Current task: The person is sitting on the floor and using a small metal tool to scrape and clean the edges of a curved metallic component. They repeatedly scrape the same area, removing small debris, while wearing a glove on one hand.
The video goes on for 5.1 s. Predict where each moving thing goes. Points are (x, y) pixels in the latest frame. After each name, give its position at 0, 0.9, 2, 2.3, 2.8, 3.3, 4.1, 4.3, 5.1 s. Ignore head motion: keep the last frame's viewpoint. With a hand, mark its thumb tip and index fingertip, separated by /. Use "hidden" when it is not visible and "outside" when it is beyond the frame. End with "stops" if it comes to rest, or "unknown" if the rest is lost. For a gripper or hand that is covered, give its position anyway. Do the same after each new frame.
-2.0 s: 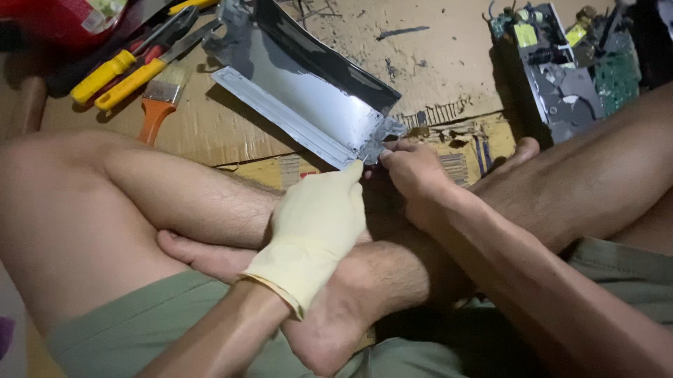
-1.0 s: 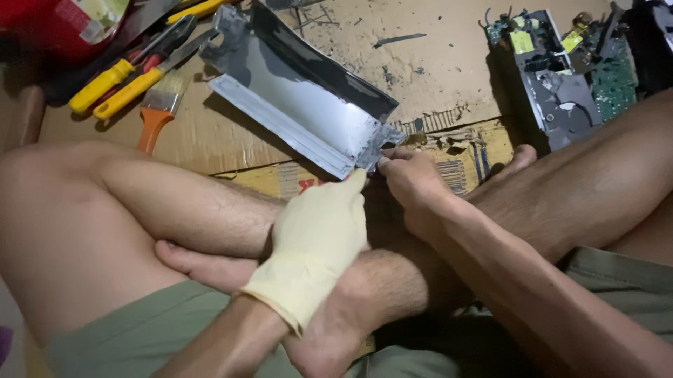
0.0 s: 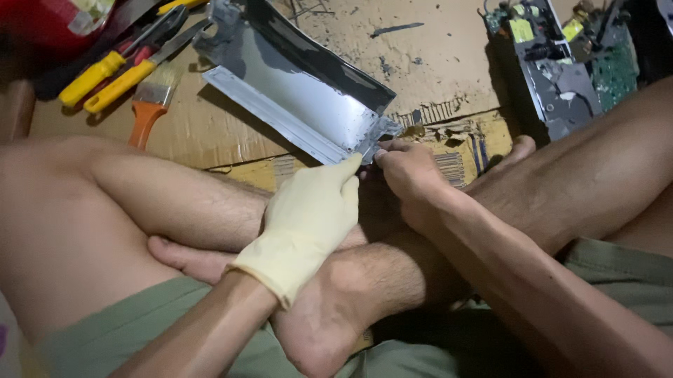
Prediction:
curved metal panel: (299, 90) (299, 89) (294, 104) (292, 101) (289, 115) (284, 125) stops
small metal scraping tool: (366, 153) (357, 156) (356, 167) (357, 163) (366, 160) (372, 141) (376, 152) (373, 149) (374, 146)
left hand: (349, 180)/(363, 162) (356, 182)/(362, 163) (347, 181)/(352, 165) (346, 178)/(352, 162) (353, 170)/(364, 156) (365, 161)/(374, 148) (365, 170)/(375, 171) (365, 167)/(376, 166) (365, 169)/(377, 155)
right hand: (361, 159)/(360, 149) (357, 154)/(365, 153) (371, 148)/(369, 161) (372, 146)/(382, 162) (373, 155)/(387, 141) (379, 153)/(382, 139) (378, 154)/(383, 140) (379, 152)/(384, 140) (383, 150)/(387, 139)

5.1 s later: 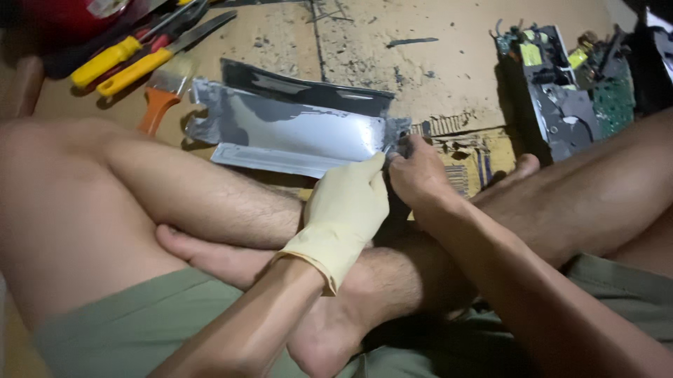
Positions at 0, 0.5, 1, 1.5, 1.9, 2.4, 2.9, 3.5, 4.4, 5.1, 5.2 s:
left hand: (377, 172)/(389, 160) (377, 168)/(392, 155) (375, 171)/(387, 163) (379, 172)/(389, 161) (379, 176)/(391, 162) (379, 173)/(392, 154) (377, 170)/(382, 154) (374, 165)/(382, 162) (372, 164)/(372, 169) (374, 172)/(378, 152) (375, 173)/(379, 152)
right hand: (392, 156)/(396, 145) (390, 157)/(394, 144) (390, 157)/(394, 144) (392, 156)/(395, 144) (389, 158)/(392, 145) (390, 155)/(392, 145) (385, 150)/(391, 150) (386, 161)/(389, 150) (390, 154)/(393, 143) (392, 147)/(391, 146) (391, 138)/(394, 151)

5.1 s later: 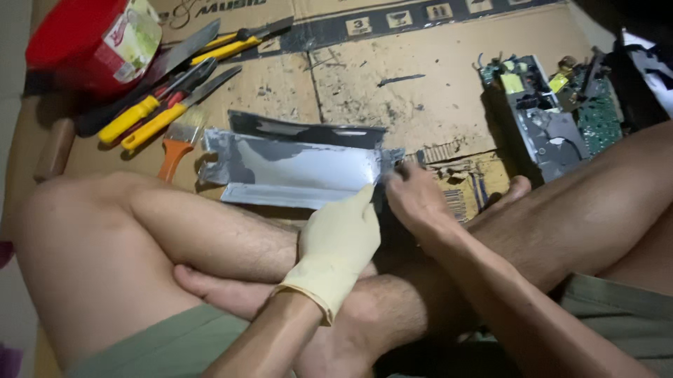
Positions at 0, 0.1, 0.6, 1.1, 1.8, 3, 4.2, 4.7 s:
small metal scraping tool: (376, 182) (374, 183) (373, 188) (385, 177) (383, 179) (390, 175) (387, 171) (387, 169)
left hand: (369, 206)/(373, 186) (370, 207)/(373, 185) (370, 210)/(370, 188) (374, 202)/(385, 183) (383, 192)/(383, 190) (377, 209)/(385, 196) (379, 206)/(386, 195) (379, 201)/(385, 191)

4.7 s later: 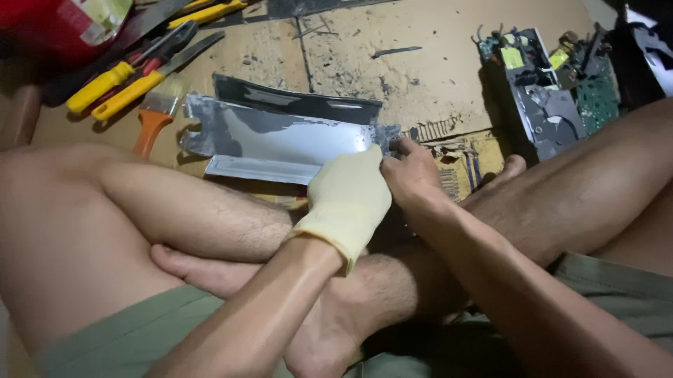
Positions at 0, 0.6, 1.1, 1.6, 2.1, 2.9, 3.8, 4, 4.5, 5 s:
small metal scraping tool: (382, 144) (379, 143) (377, 146) (372, 144) (378, 148) (375, 157) (383, 155) (382, 156) (380, 149) (379, 151)
right hand: (382, 162)/(386, 150) (376, 157)/(386, 149) (379, 164)/(384, 151) (380, 164)/(385, 147) (380, 162)/(386, 146) (374, 176)/(381, 147) (385, 171)/(385, 142) (388, 173)/(384, 142) (393, 174)/(383, 148) (394, 171)/(384, 148)

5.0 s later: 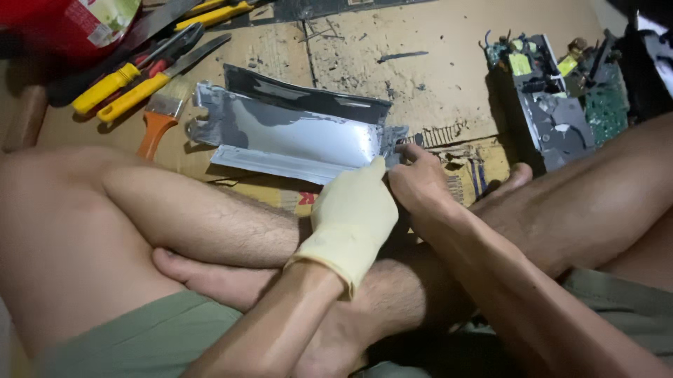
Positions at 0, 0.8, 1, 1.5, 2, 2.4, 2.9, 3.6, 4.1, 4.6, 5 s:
curved metal panel: (299, 129) (305, 118) (301, 124) (297, 126) (297, 127) (301, 121) (303, 119) (302, 119) (309, 116) (313, 100) (316, 102)
small metal scraping tool: (385, 154) (393, 148) (390, 155) (389, 158) (388, 158) (386, 151) (392, 155) (391, 152) (393, 149) (400, 149) (398, 157)
right hand: (399, 174)/(389, 150) (401, 170)/(392, 146) (401, 173)/(392, 147) (398, 176)/(386, 151) (395, 175)/(386, 151) (399, 175)/(390, 150) (400, 173)/(397, 145) (402, 173)/(394, 148) (400, 165)/(396, 147) (402, 157)/(403, 139) (398, 162)/(399, 142)

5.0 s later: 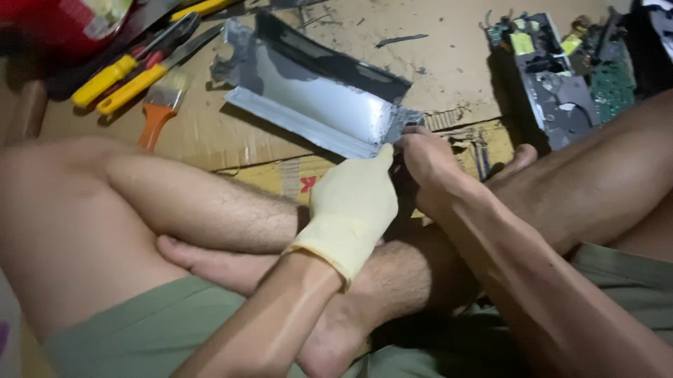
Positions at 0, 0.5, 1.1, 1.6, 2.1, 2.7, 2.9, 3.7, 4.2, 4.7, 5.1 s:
curved metal panel: (313, 92) (312, 94) (308, 92) (308, 94) (311, 94) (309, 92) (309, 94) (307, 100) (305, 103) (309, 94) (313, 96)
small metal scraping tool: (396, 145) (395, 142) (393, 138) (393, 143) (376, 151) (386, 139) (399, 126) (387, 135) (386, 124) (395, 127) (394, 128)
left hand: (378, 174)/(389, 153) (377, 164)/(388, 157) (373, 166)/(387, 157) (375, 169)/(384, 161) (365, 179)/(372, 165) (376, 163)/(385, 152) (386, 146)/(393, 142) (381, 157)/(391, 140) (380, 141)/(392, 128) (388, 154)/(399, 142) (377, 148)/(388, 138)

